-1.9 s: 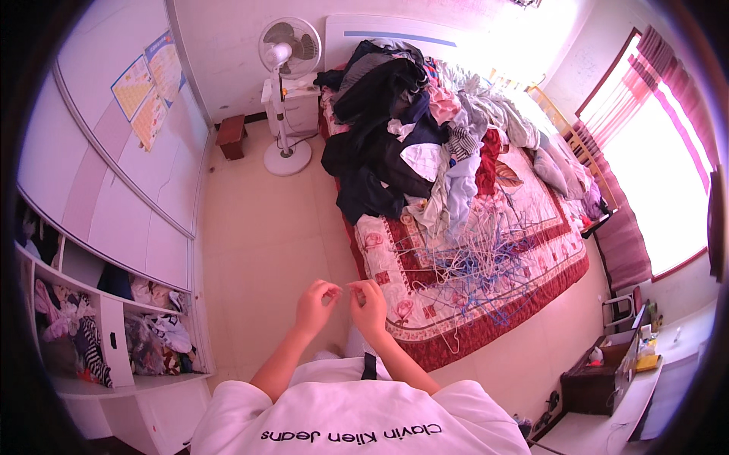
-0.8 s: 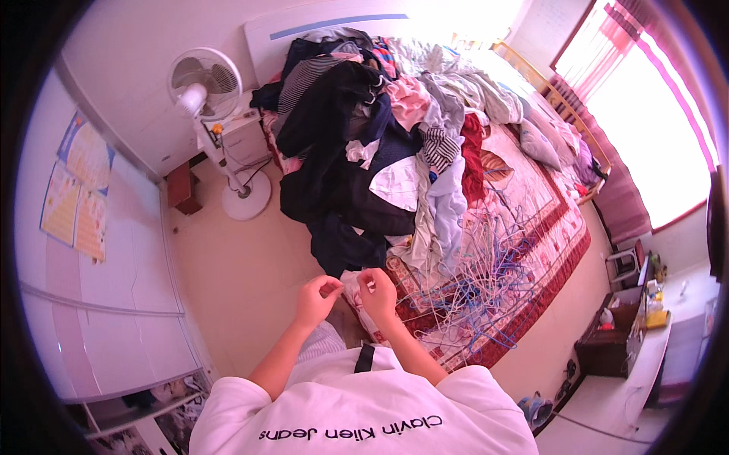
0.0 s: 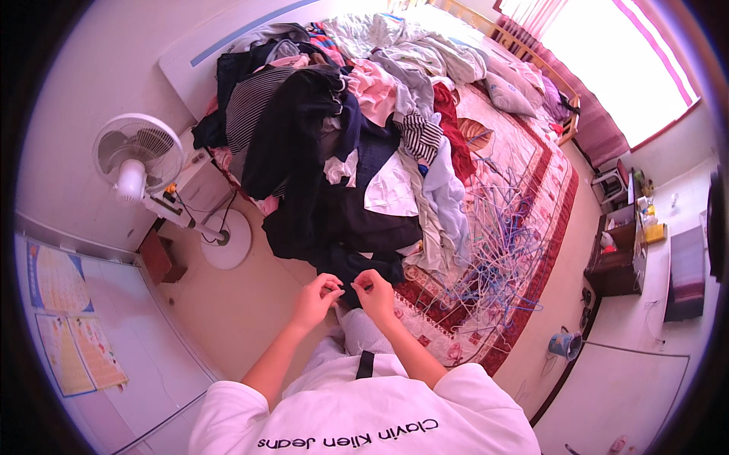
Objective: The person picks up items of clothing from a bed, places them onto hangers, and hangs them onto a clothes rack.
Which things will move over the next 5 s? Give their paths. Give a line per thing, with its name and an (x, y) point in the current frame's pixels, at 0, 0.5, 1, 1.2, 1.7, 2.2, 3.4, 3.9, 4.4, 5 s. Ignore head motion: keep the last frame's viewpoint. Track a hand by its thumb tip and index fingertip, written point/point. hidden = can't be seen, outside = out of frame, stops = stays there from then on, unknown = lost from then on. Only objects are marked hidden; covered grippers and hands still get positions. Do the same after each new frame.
white T-shirt: (391, 189) (391, 189) (392, 191) (394, 196) (399, 202) (373, 228) (372, 330) (401, 355) (428, 369) (442, 404)
left hand: (339, 291)/(337, 283) (363, 233)/(366, 228) (369, 210)/(363, 213) (370, 227)/(366, 233) (356, 287)/(350, 290) (336, 269)/(340, 278) (353, 358)/(355, 351) (391, 346)/(419, 327) (405, 313)/(419, 311) (373, 304)/(400, 315)
right hand: (355, 284)/(359, 280) (380, 248)/(381, 246) (388, 223)/(385, 225) (388, 228)/(381, 235) (381, 228)/(374, 232) (339, 281)/(332, 284) (397, 332)/(393, 321) (419, 363)/(416, 349) (493, 416)/(490, 401) (499, 446)/(501, 433)

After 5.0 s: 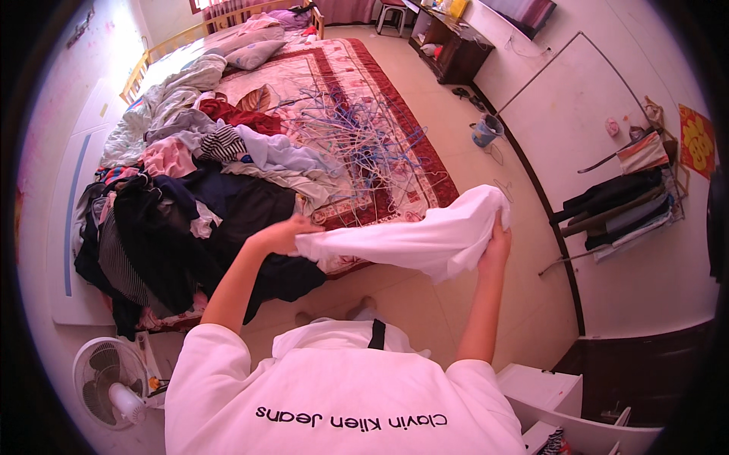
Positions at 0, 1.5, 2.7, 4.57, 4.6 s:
white T-shirt: (421, 242) (378, 248) (417, 248) (373, 208) (373, 208)
left hand: (300, 253)/(322, 236) (370, 212)/(373, 228) (371, 251)/(361, 248) (350, 224)/(357, 219) (351, 225)/(357, 219)
right hand: (499, 210)/(488, 204) (405, 250)/(409, 243) (446, 211)/(438, 207) (386, 193)/(387, 186) (387, 193)/(387, 187)

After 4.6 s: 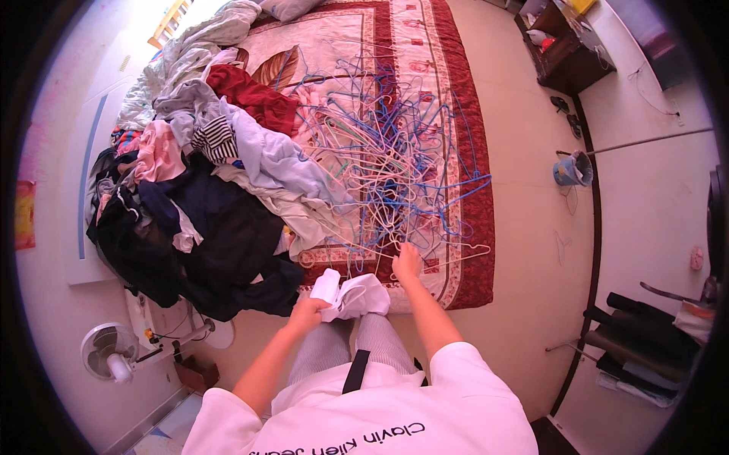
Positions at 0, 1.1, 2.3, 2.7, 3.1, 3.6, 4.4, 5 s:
white T-shirt: (354, 296) (343, 297) (303, 334) (279, 348) (278, 365) (287, 377) (281, 375) (281, 384)
white wire hanger: hidden hidden (387, 295) (397, 307) (359, 309) (329, 341) (345, 308) (346, 297)
left hand: (316, 315)/(328, 306) (305, 319)/(315, 306) (264, 316)/(282, 299) (246, 320)/(252, 290) (247, 338)/(264, 313) (270, 353)/(265, 316) (267, 355)/(251, 334) (220, 351)/(220, 344)
right hand: (396, 257)/(401, 247) (388, 244)/(393, 242) (399, 322)/(394, 314) (437, 325)/(433, 329) (437, 334)/(444, 335) (370, 351)/(384, 351) (393, 329)/(393, 332) (408, 314)/(411, 318)

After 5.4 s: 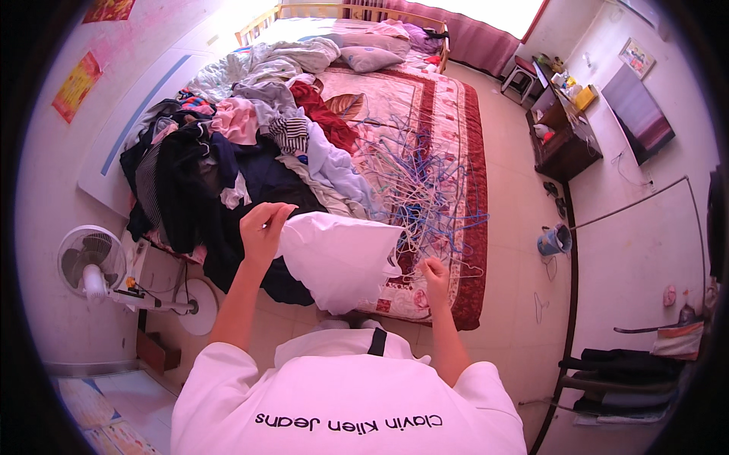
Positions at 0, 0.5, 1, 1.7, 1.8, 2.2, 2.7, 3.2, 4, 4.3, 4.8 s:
white T-shirt: (339, 259) (341, 267) (354, 267) (354, 274) (355, 274) (345, 279) (350, 281) (356, 278) (359, 284) (364, 276) (375, 255)
white wire hanger: (376, 248) (366, 246) (371, 244) (373, 248) (375, 248) (359, 250) (342, 254) (345, 249) (360, 253) (367, 244) (405, 211)
left hand: (286, 205)/(287, 205) (344, 240)/(341, 227) (352, 236)/(351, 230) (361, 247)/(360, 237) (361, 249)/(362, 238) (349, 254)/(347, 246) (317, 261)/(314, 255) (324, 259)/(326, 251) (346, 267)/(348, 257) (331, 249)/(332, 236) (292, 223)/(285, 228)
right hand: (421, 263)/(421, 270) (421, 254)/(421, 259) (420, 263)/(424, 267) (422, 257)/(428, 248) (442, 250)/(448, 239) (364, 267)/(367, 255) (403, 259)/(401, 258) (409, 249)/(406, 247) (384, 262)/(388, 255) (411, 259)/(414, 259) (463, 237)/(463, 240)

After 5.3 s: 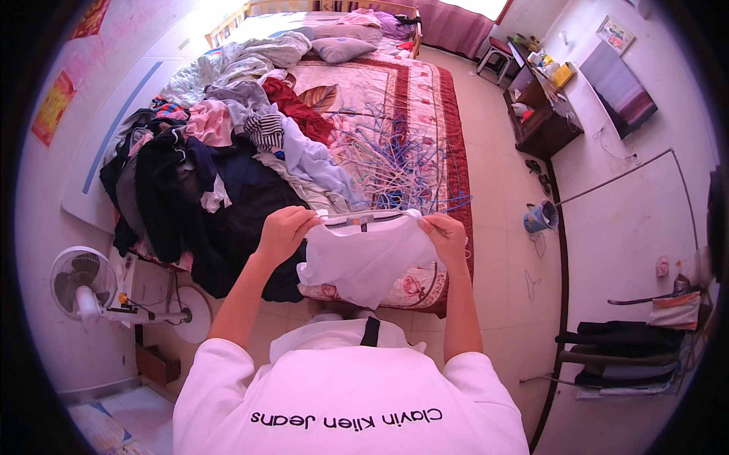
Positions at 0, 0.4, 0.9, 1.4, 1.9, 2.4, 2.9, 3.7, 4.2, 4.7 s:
white T-shirt: (362, 256) (366, 250) (387, 242) (350, 257) (372, 303) (436, 386) (464, 437) (511, 425) (560, 386) (584, 382)
white wire hanger: (370, 213) (357, 206) (355, 169) (404, 222) (428, 266) (493, 348) (519, 400) (560, 406) (603, 358) (607, 367)
left hand: (318, 223)/(314, 215) (300, 208)/(297, 206) (293, 181)/(293, 182) (307, 190)/(310, 187) (348, 243)/(356, 236) (433, 315)/(439, 309) (480, 376)/(490, 373) (541, 379)/(547, 376) (587, 337)/(587, 335) (594, 354)/(589, 355)
right hand: (422, 223)/(422, 223) (462, 217)/(459, 216) (509, 242)/(503, 246) (431, 258)/(438, 253) (453, 313)/(454, 312) (510, 418)/(506, 416) outside (542, 453)/(544, 454) (555, 416)/(561, 420) (568, 369)/(569, 364)

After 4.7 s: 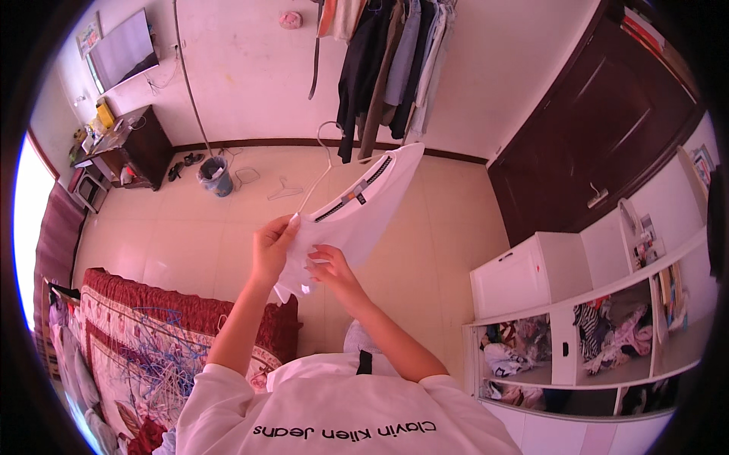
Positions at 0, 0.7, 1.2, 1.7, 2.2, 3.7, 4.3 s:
white T-shirt: (347, 222) (392, 146) (377, 130) (341, 94) (331, 80) (354, 38) (380, 28)
white wire hanger: (333, 171) (347, 100) (343, 85) (327, 72) (330, 49) (353, 4) outside
left hand: (294, 219)/(300, 218) (319, 139)/(326, 142) (311, 111)/(316, 114) (302, 97)/(308, 100) (328, 77)/(331, 73) (365, 49)/(365, 40) (378, 31)/(381, 18)
right hand: (314, 265)/(316, 248) (353, 182)/(349, 175) (344, 137)/(338, 142) (319, 116)/(319, 120) (329, 93)/(333, 91) (366, 30)/(367, 27) (407, 34)/(406, 41)

